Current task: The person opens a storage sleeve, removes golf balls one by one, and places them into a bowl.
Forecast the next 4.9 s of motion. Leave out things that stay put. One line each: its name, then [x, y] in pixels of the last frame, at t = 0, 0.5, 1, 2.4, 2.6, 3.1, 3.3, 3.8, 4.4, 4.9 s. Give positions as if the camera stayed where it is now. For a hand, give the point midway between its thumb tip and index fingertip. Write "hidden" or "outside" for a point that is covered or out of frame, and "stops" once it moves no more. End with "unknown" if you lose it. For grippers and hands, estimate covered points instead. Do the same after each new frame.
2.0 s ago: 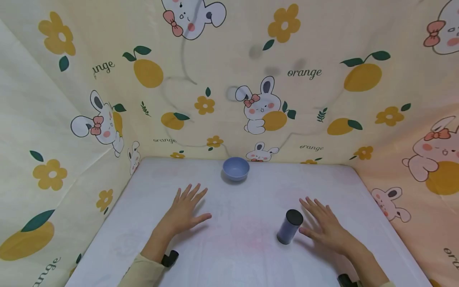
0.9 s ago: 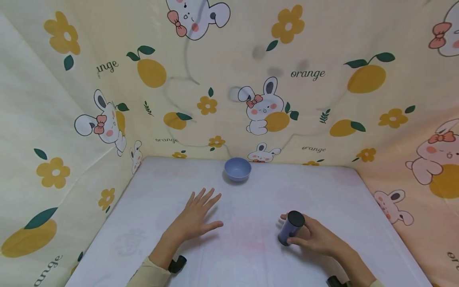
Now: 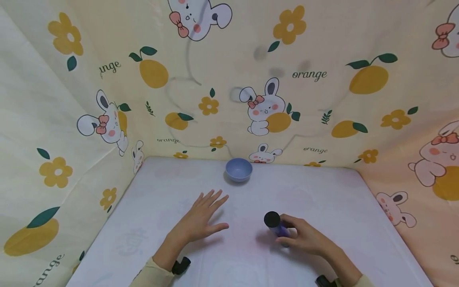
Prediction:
clear plastic storage sleeve: [279, 228] [271, 226] [263, 225] [256, 230] [256, 231] [256, 230] [257, 230] [260, 226] stops
black round sleeve cap: [272, 219] [258, 218] [249, 219] [240, 225] [239, 225] [238, 228] [239, 228] [243, 219] stops
blue golf ball: hidden [265, 223] [257, 223] [249, 227] [248, 228] [247, 229] [246, 229] [251, 222] stops
blue golf ball: hidden [273, 227] [266, 227] [260, 231] [259, 231] [258, 230] [257, 230] [262, 226] stops
blue golf ball: hidden [280, 231] [275, 231] [269, 235] [268, 235] [268, 233] [268, 233] [272, 229] stops
left hand: [232, 210] [237, 213] [242, 216] [246, 226] [245, 226] [244, 228] [245, 229] [248, 221] stops
right hand: [279, 232] [271, 229] [264, 229] [257, 234] [258, 235] [260, 232] [260, 231] [263, 229] stops

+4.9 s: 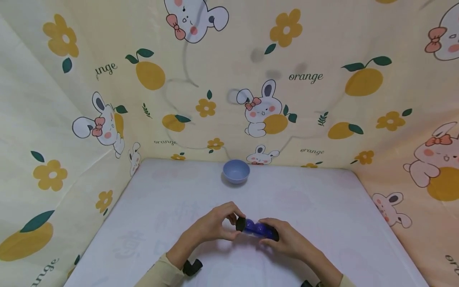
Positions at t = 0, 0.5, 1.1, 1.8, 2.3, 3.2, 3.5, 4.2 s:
clear plastic storage sleeve: [259, 229] [258, 229] [262, 224] [265, 222] [265, 222] [267, 222] [265, 223] [263, 224]
black round sleeve cap: [240, 224] [239, 223] [234, 214] [227, 216] [223, 221] [221, 224] stops
blue golf ball: [250, 226] [248, 225] [252, 221] [255, 219] [255, 218] [256, 218] [255, 219] [252, 221]
blue golf ball: [270, 233] [269, 232] [274, 229] stops
left hand: [246, 226] [244, 225] [238, 217] [231, 218] [228, 221] [228, 215] [240, 211] [250, 219]
right hand: [263, 232] [262, 231] [266, 228] stops

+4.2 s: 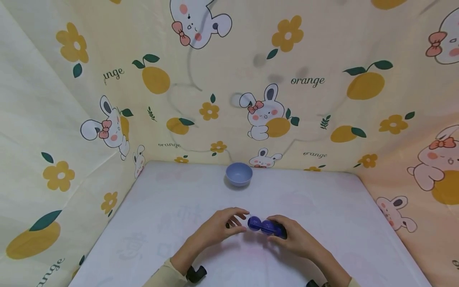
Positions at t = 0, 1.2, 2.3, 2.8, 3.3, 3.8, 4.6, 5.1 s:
blue golf ball: [255, 223] [253, 224] [247, 223] [244, 220] [238, 210] [237, 196] [238, 179] [238, 175]
left hand: [253, 221] [251, 224] [250, 224] [248, 221] [242, 210] [241, 196] [239, 180] [240, 176]

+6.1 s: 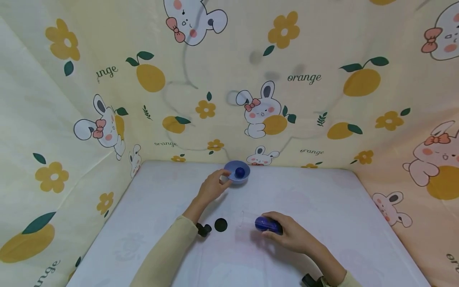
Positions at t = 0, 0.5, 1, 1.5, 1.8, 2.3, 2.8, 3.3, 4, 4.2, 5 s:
blue golf ball: [261, 223] [262, 222] [264, 221] [265, 221] [265, 221] [265, 220] [265, 219] [265, 219] [246, 216] [244, 216] [235, 205]
blue golf ball: [273, 227] [274, 226] [275, 224] [276, 223] [277, 223] [277, 221] [277, 220] [277, 220] [259, 218] stops
left hand: [235, 178] [233, 186] [237, 196] [248, 211] [250, 215] [250, 217] [251, 217] [250, 216] [249, 215] [248, 215] [240, 204]

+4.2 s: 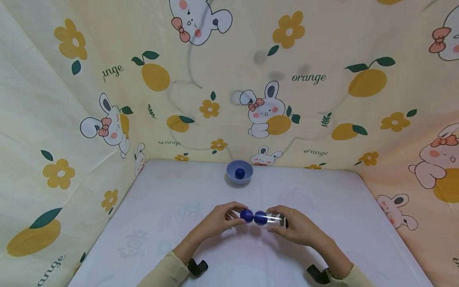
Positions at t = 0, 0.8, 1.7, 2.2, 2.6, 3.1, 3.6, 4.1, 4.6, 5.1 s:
blue golf ball: [247, 215] [238, 204] [235, 184] [235, 175] stops
blue golf ball: [261, 218] [262, 217] [262, 218] [262, 219] [262, 218] [263, 219] [263, 219] [264, 219] [270, 220] [278, 220]
left hand: [251, 215] [242, 204] [240, 183] [239, 176] [238, 173] [235, 175] [235, 185] [237, 194] [244, 203] [250, 212]

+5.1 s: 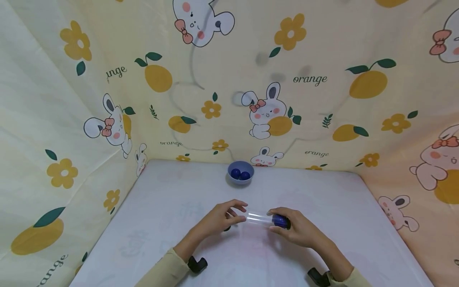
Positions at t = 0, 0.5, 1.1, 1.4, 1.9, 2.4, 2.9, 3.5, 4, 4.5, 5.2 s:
blue golf ball: [279, 221] [282, 221] [278, 220] [270, 219] [253, 217] [247, 216] [244, 214] [242, 206] [239, 196] [238, 189] [237, 180]
left hand: [251, 212] [254, 216] [254, 216] [254, 216] [254, 216] [252, 216] [250, 214] [247, 205] [245, 195] [243, 189] [242, 180]

